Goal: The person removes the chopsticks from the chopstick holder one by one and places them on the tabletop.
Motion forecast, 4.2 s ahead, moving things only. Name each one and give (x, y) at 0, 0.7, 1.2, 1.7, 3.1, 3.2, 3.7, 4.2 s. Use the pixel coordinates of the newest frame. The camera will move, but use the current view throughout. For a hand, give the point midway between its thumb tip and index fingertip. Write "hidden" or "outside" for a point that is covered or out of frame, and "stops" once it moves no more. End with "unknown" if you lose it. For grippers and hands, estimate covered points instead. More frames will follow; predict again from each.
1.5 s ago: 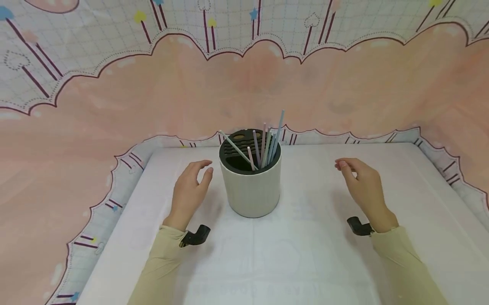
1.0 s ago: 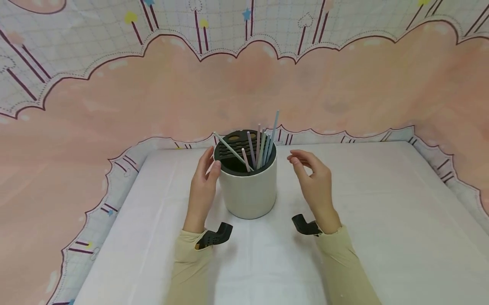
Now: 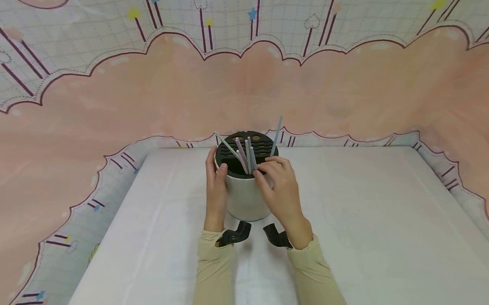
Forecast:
light blue chopstick: (253, 159) (294, 159) (341, 155) (316, 172) (289, 196) (290, 198) (296, 208) (293, 215)
right hand: (250, 171) (276, 160) (334, 151) (318, 160) (283, 181) (284, 182) (285, 185) (283, 168)

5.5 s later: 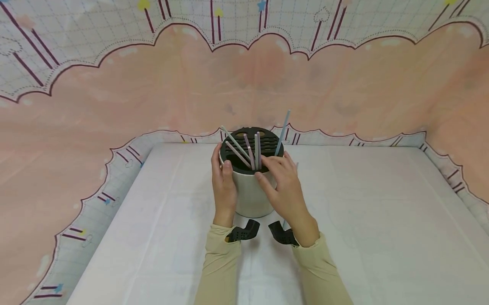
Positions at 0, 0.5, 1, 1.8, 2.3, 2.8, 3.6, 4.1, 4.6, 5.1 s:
purple chopstick: (256, 152) (273, 149) (286, 145) (359, 144) (339, 148) (310, 176) (297, 196) stops
right hand: (253, 166) (263, 160) (272, 152) (349, 143) (336, 146) (310, 161) (294, 185) (293, 185) (293, 171) (300, 157)

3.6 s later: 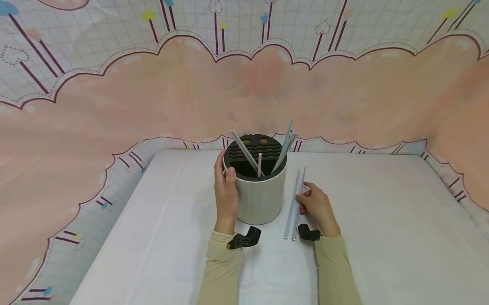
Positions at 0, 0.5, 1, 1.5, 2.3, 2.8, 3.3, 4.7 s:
pink chopstick: (260, 165) (260, 165) (260, 165) (260, 165) (260, 165) (260, 165) (270, 164) (366, 157)
right hand: (295, 190) (295, 190) (295, 177) (302, 163) (277, 165) (255, 170) (256, 172) (353, 153)

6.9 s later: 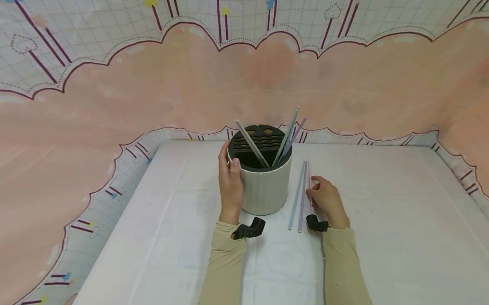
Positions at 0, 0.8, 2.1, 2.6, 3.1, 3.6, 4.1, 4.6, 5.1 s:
purple chopstick: (294, 138) (294, 138) (294, 138) (289, 146) (325, 153) (367, 151) (331, 170) (326, 180) (318, 195)
right hand: (306, 184) (309, 167) (281, 151) (275, 156) (308, 150) (363, 145) (330, 155) (319, 174) (313, 184)

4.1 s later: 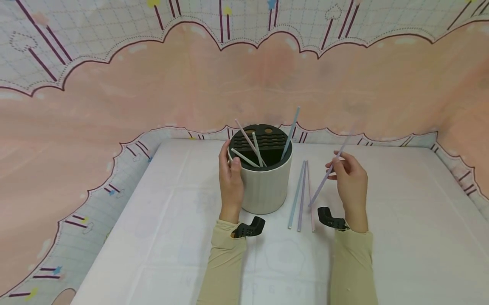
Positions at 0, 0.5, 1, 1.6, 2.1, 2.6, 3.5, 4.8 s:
purple chopstick: (331, 169) (325, 179) (318, 194) (311, 195) stops
pale green chopstick: (258, 149) (258, 149) (258, 149) (258, 149) (258, 149) (258, 149) (280, 151) (365, 145)
right hand: (329, 155) (319, 174) (312, 183) (311, 166) (299, 155) (265, 162) (267, 160) (351, 146)

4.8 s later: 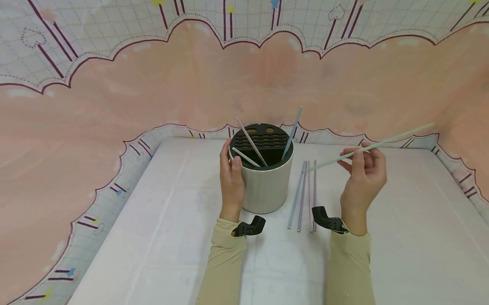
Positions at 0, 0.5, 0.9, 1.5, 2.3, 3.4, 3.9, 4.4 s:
pale green chopstick: (367, 148) (332, 181) (318, 195) (319, 194) hidden (321, 189) stops
light blue chopstick: (293, 133) (293, 133) (293, 133) (293, 133) (293, 133) (288, 149) (347, 143) (358, 149)
right hand: (352, 147) (329, 170) (316, 183) (317, 179) (291, 147) (274, 154) (331, 141) (357, 142)

